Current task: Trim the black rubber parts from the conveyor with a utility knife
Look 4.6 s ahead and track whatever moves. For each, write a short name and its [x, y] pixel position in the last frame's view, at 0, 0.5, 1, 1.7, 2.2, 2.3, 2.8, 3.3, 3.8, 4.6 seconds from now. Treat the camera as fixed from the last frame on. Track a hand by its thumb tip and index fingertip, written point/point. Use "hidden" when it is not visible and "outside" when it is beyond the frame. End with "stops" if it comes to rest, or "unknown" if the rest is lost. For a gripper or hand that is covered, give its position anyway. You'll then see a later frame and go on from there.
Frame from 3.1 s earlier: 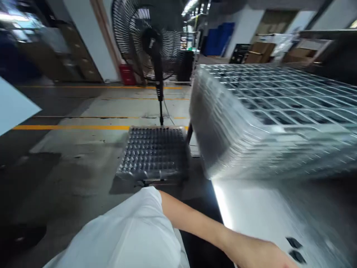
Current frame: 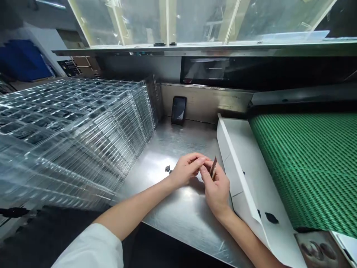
utility knife: [213, 168] [214, 169] [218, 169] [215, 161] [199, 164] [199, 164] [199, 164] [199, 164] [199, 164] [203, 163]
black rubber part: hidden [200, 166] [203, 163] [195, 156] stops
left hand: [206, 158]/[208, 161] [193, 155]/[199, 154] [203, 166]/[208, 160] [197, 156]/[200, 155] [196, 156]/[200, 153] [196, 156]/[200, 153] [195, 155]/[200, 153] [195, 156]/[201, 154] stops
right hand: [202, 165]/[199, 163] [202, 164]/[198, 167] [205, 163]/[202, 175] [211, 163]/[204, 155] [199, 166]/[195, 171] [199, 166]/[194, 171] [198, 165]/[195, 171] [199, 166]/[195, 171] [199, 166]/[195, 171] [203, 164]/[197, 168]

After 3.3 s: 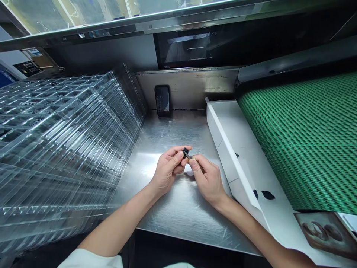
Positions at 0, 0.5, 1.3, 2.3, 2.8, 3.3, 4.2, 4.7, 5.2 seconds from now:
utility knife: [191, 158] [191, 158] [195, 157] [196, 168] [205, 163] [208, 162] [206, 162] [208, 162] [203, 160]
black rubber part: [186, 152] [186, 152] [187, 153] [177, 158] [176, 153] hidden hidden hidden hidden
left hand: [184, 152]/[191, 147] [184, 152]/[191, 148] [185, 152]/[192, 149] [178, 149]/[180, 150] [176, 150]/[179, 150] [189, 156]/[193, 156] [188, 154]/[190, 157] [191, 158]/[195, 154] [187, 155]/[190, 151]
right hand: [191, 161]/[188, 166] [190, 161]/[188, 166] [194, 158]/[190, 163] [185, 164]/[184, 160] [192, 159]/[189, 160] [192, 159]/[190, 160] [194, 159]/[194, 166] [193, 159]/[193, 159] [204, 158]/[191, 158]

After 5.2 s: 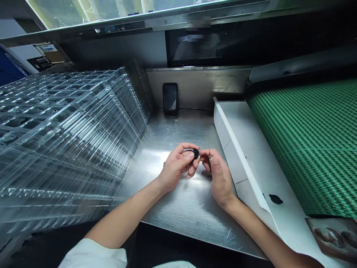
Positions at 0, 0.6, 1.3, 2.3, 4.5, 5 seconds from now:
utility knife: [211, 159] [197, 157] [197, 158] [214, 166] hidden [185, 186]
left hand: [196, 153]/[197, 149] [192, 151]/[193, 147] [192, 152]/[194, 148] [202, 161]/[200, 159] outside outside
right hand: [213, 156]/[198, 156] [200, 159]/[196, 167] [199, 159]/[196, 167] [199, 162]/[200, 161] unknown

